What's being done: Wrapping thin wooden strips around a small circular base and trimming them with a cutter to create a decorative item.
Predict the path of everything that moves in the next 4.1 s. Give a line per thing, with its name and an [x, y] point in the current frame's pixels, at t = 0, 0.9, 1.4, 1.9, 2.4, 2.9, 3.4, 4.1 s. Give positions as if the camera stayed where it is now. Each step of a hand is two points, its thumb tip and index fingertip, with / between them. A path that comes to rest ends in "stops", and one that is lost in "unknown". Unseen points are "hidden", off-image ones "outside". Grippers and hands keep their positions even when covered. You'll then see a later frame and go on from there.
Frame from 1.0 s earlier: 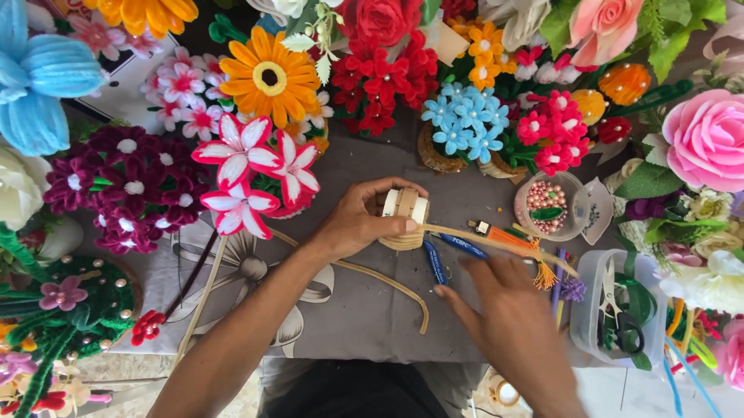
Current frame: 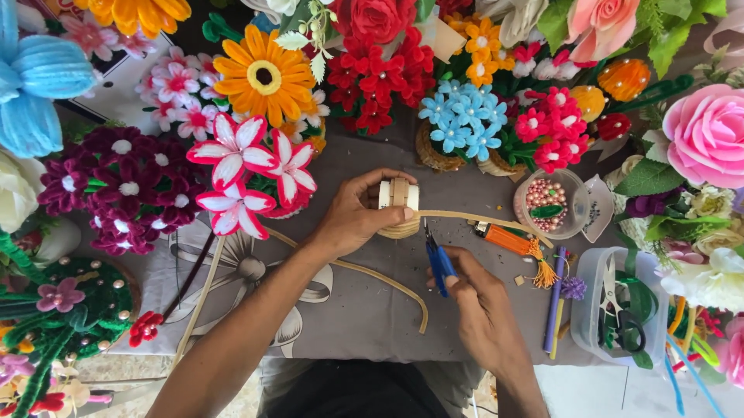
small round white base wrapped in tan strips: [399, 207] [401, 210] [395, 199] [402, 204] [406, 206] [404, 202] [392, 190] [394, 193]
blue-handled cutter: [438, 258] [443, 253] [419, 257] stops
thin tan strip: [488, 219] [491, 221] [494, 235] [494, 235] [494, 235] [461, 215] [434, 199] [449, 300]
left hand: [410, 213]/[415, 188] [414, 219]/[417, 192] [407, 206]/[409, 181] [415, 211]/[415, 181] [423, 219]/[417, 179] [416, 212]/[414, 170] [396, 187]/[408, 161] [417, 208]/[414, 161]
right hand: [451, 276]/[430, 259] [454, 263]/[439, 281] [415, 274]/[440, 237] [429, 234]/[437, 225] [431, 219]/[430, 213] [433, 218]/[428, 218] [444, 210]/[445, 206] [414, 225]/[415, 217]

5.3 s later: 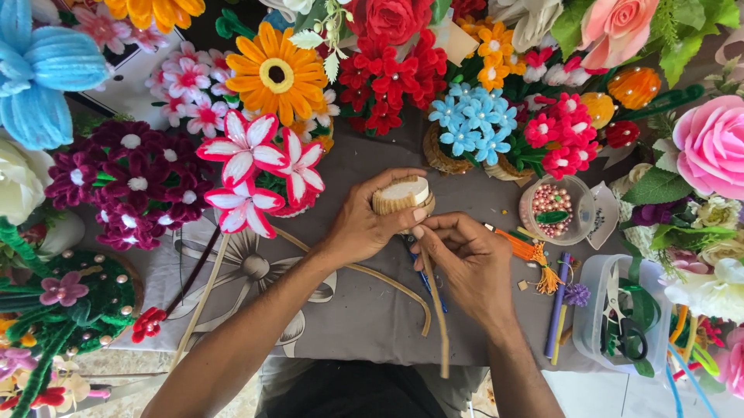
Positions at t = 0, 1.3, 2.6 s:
small round white base wrapped in tan strips: [402, 200] [405, 218] [406, 219]
thin tan strip: [437, 302] [426, 296] [419, 299]
left hand: [424, 212]/[424, 172] [430, 235]/[435, 193] [427, 236]/[435, 204]
right hand: [416, 231]/[418, 226] [423, 209]/[419, 211] [426, 221]/[415, 212]

